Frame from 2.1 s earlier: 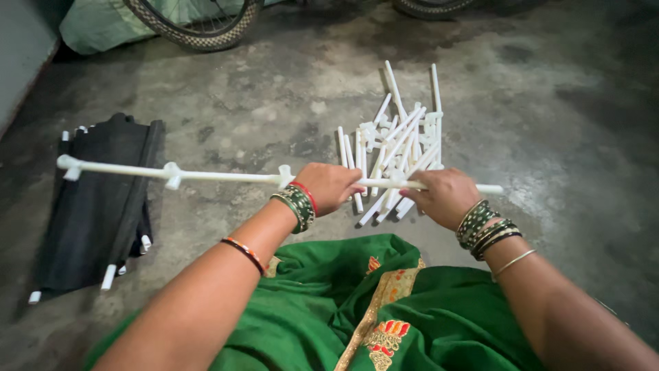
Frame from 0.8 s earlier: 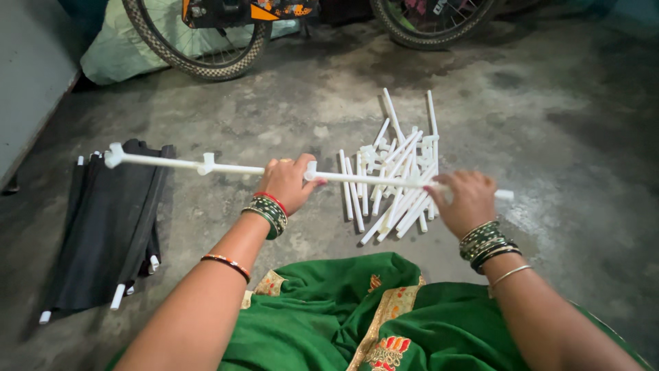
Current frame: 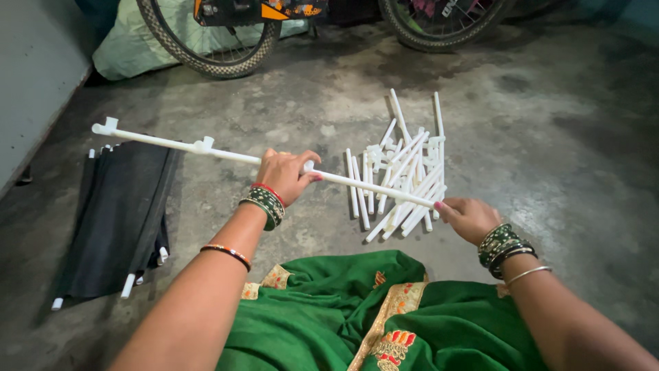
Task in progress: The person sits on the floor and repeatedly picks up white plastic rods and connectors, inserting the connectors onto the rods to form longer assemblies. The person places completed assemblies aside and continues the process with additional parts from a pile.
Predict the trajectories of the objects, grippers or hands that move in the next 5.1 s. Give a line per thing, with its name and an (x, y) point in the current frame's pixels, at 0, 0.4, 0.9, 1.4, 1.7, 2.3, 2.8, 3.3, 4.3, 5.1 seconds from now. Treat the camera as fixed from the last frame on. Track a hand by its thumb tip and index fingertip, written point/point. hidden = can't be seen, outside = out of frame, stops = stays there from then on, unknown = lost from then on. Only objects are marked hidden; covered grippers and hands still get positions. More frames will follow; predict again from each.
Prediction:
long white rod assembly with connectors: (307, 170) (304, 166) (294, 163) (288, 199) (284, 201) (271, 195) (270, 197) (268, 197) (270, 183) (269, 186)
left hand: (321, 177)/(316, 166) (318, 183)/(320, 163) (334, 186)/(335, 165) (370, 209)/(375, 207) (361, 208)/(365, 208) (339, 210)/(345, 211) (335, 212)/(343, 212) (332, 214)/(338, 214) (351, 192)/(350, 185) (354, 195)/(348, 190)
right hand: (437, 206)/(444, 218) (426, 202)/(436, 206) (412, 205)/(423, 206) (399, 213)/(412, 214) (435, 189)/(430, 198) (411, 206)/(401, 195) (401, 203)/(398, 201) (390, 214)/(385, 201) (441, 190)/(437, 186) (432, 198)/(438, 182)

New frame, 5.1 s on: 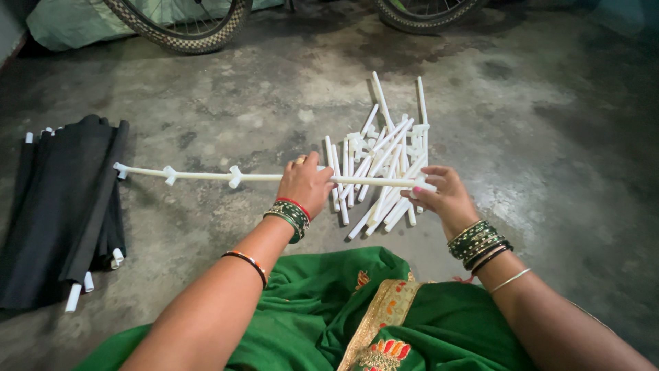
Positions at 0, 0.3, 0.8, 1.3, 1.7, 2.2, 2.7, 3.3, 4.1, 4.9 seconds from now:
long white rod assembly with connectors: (236, 177) (237, 177) (239, 178) (237, 177) (237, 178) (239, 182) (238, 175) (232, 174) (229, 174) (226, 168)
white plastic connector: (425, 189) (440, 176) (422, 183) (420, 189) (429, 181) (436, 181) (419, 191) (420, 188) (415, 189) (409, 194)
left hand: (334, 186)/(327, 180) (334, 186)/(327, 181) (336, 190)/(328, 186) (333, 188)/(326, 183) (336, 188)/(330, 180) (340, 189)/(333, 185) (339, 193)/(341, 184) (343, 190)/(339, 184) stops
right hand: (418, 189)/(425, 171) (440, 181)/(452, 160) (431, 175)/(427, 175) (424, 184)/(415, 180) (424, 180)/(418, 178) (428, 178)/(426, 184) (410, 194)/(408, 190) (415, 183)/(416, 190) (413, 200)/(411, 180) (413, 190)/(404, 183)

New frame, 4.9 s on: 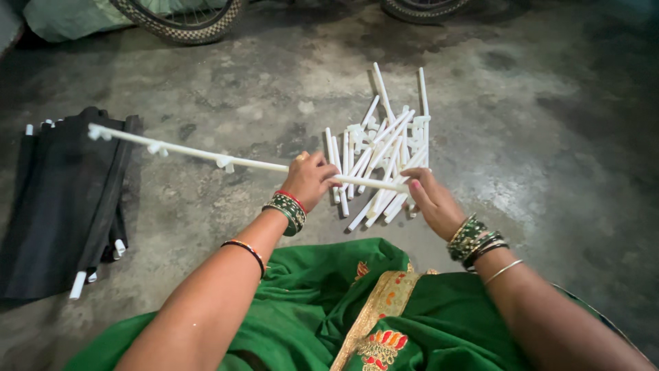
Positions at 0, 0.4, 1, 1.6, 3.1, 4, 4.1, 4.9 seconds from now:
long white rod assembly with connectors: (227, 161) (228, 166) (223, 154) (231, 166) (227, 162) (220, 147) (219, 149) (218, 164)
white plastic connector: (411, 188) (412, 181) (422, 193) (420, 180) (419, 178) (418, 191) (418, 192) (414, 170)
left hand: (340, 183)/(335, 177) (338, 179)/(333, 174) (348, 185)/(343, 180) (344, 182)/(338, 175) (340, 177)/(335, 173) (348, 179)/(340, 174) (348, 180)/(342, 175) (338, 169)/(331, 163)
right hand: (414, 183)/(406, 176) (408, 193)/(408, 176) (423, 171)/(418, 204) (410, 193)/(417, 154) (410, 184)/(408, 155) (417, 181)/(417, 191) (418, 180)/(415, 191) (425, 164)/(420, 159)

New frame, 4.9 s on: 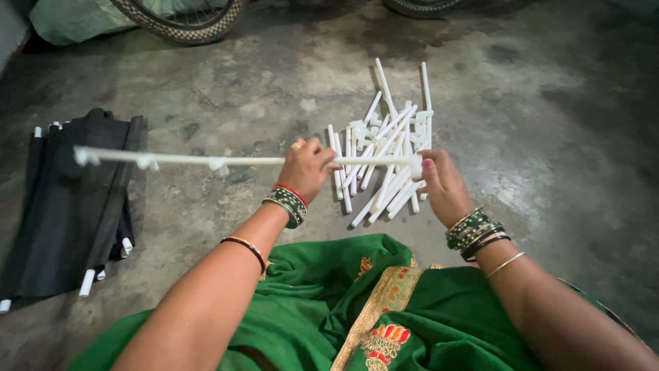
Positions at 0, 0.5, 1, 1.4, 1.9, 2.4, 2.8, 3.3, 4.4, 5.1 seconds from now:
long white rod assembly with connectors: (218, 162) (218, 165) (215, 162) (210, 153) (222, 159) (235, 172) (233, 173) (232, 174) (243, 188) (265, 171)
white plastic connector: (415, 165) (410, 159) (415, 167) (413, 189) (413, 179) (415, 183) (413, 181) (417, 183) (431, 185) (447, 184)
left hand: (338, 165)/(332, 160) (333, 166)/(328, 160) (338, 172)/(331, 165) (342, 181)/(331, 177) (345, 177)/(336, 172) (330, 187)/(326, 164) (326, 190)/(320, 167) (329, 191)/(323, 167) (332, 195)/(329, 178) (330, 183)/(322, 159)
right hand: (426, 159)/(421, 155) (407, 183)/(410, 144) (410, 174)/(411, 162) (416, 171)/(416, 196) (411, 173)/(410, 171) (404, 182)/(405, 169) (400, 184)/(406, 158) (414, 191)/(410, 185) (417, 185)/(421, 188) (438, 178)/(435, 194)

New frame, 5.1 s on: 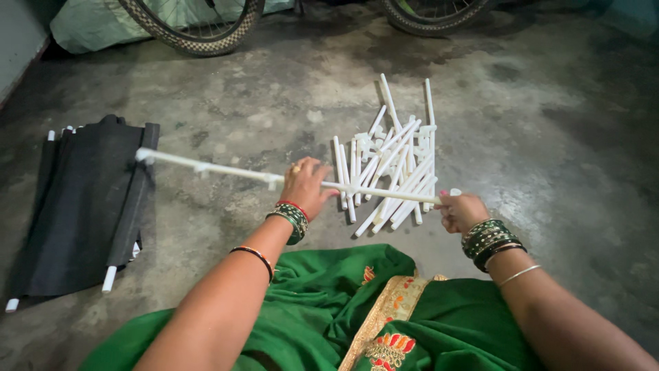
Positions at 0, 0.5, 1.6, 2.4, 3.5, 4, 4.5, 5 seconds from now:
long white rod assembly with connectors: (273, 179) (307, 124) (274, 111) (274, 118) stops
white plastic connector: (451, 197) hidden hidden (242, 221) stops
white plastic rod: hidden hidden hidden (382, 164) (394, 153) (414, 171) (426, 206) (423, 203)
left hand: (336, 193)/(329, 169) (377, 188)/(371, 188) (245, 196)/(239, 186) (314, 187)/(311, 176) (383, 176)/(377, 175) (362, 183)/(368, 187) (379, 171)/(382, 161) (381, 161)/(384, 161)
right hand: (441, 191)/(438, 206) (380, 197)/(370, 215) (409, 203)/(403, 208) (413, 202)/(407, 205) (426, 188)/(421, 189) (437, 185)/(429, 187) (432, 194)/(428, 199) (422, 199)/(425, 203)

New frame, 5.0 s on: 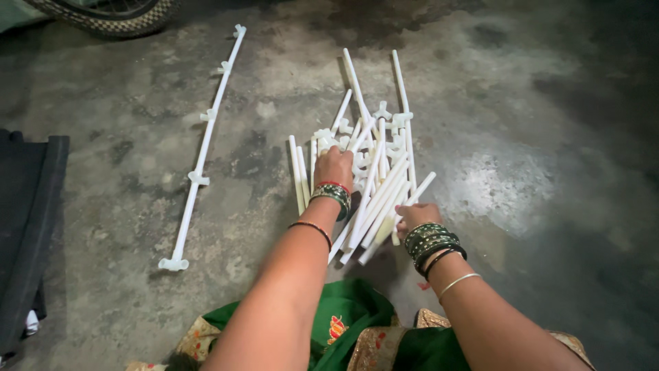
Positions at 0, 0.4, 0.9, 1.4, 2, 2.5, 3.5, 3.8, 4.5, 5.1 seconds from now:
white plastic rod: (399, 215) (394, 228) (394, 228) (394, 228) hidden hidden hidden hidden hidden hidden
white plastic rod: (358, 141) (392, 159) (432, 177) (436, 173) (530, 144) outside hidden outside (508, 197) (385, 228)
white plastic connector: hidden hidden hidden (351, 168) (366, 122) (444, 124) (374, 51) (366, 136) (336, 218) (284, 253)
left hand: (345, 162)/(348, 162) (360, 185)/(358, 176) (351, 189)/(360, 179) (348, 175)/(352, 160) (371, 126)/(376, 111) (478, 135)/(491, 105) (415, 33)/outside (324, 90)/(385, 113) (307, 203)/(351, 200) (294, 256)/(283, 246)
right hand: (398, 207)/(403, 210) (406, 179)/(402, 181) (421, 174)/(416, 178) (430, 171)/(425, 172) (530, 136)/(511, 132) outside unknown

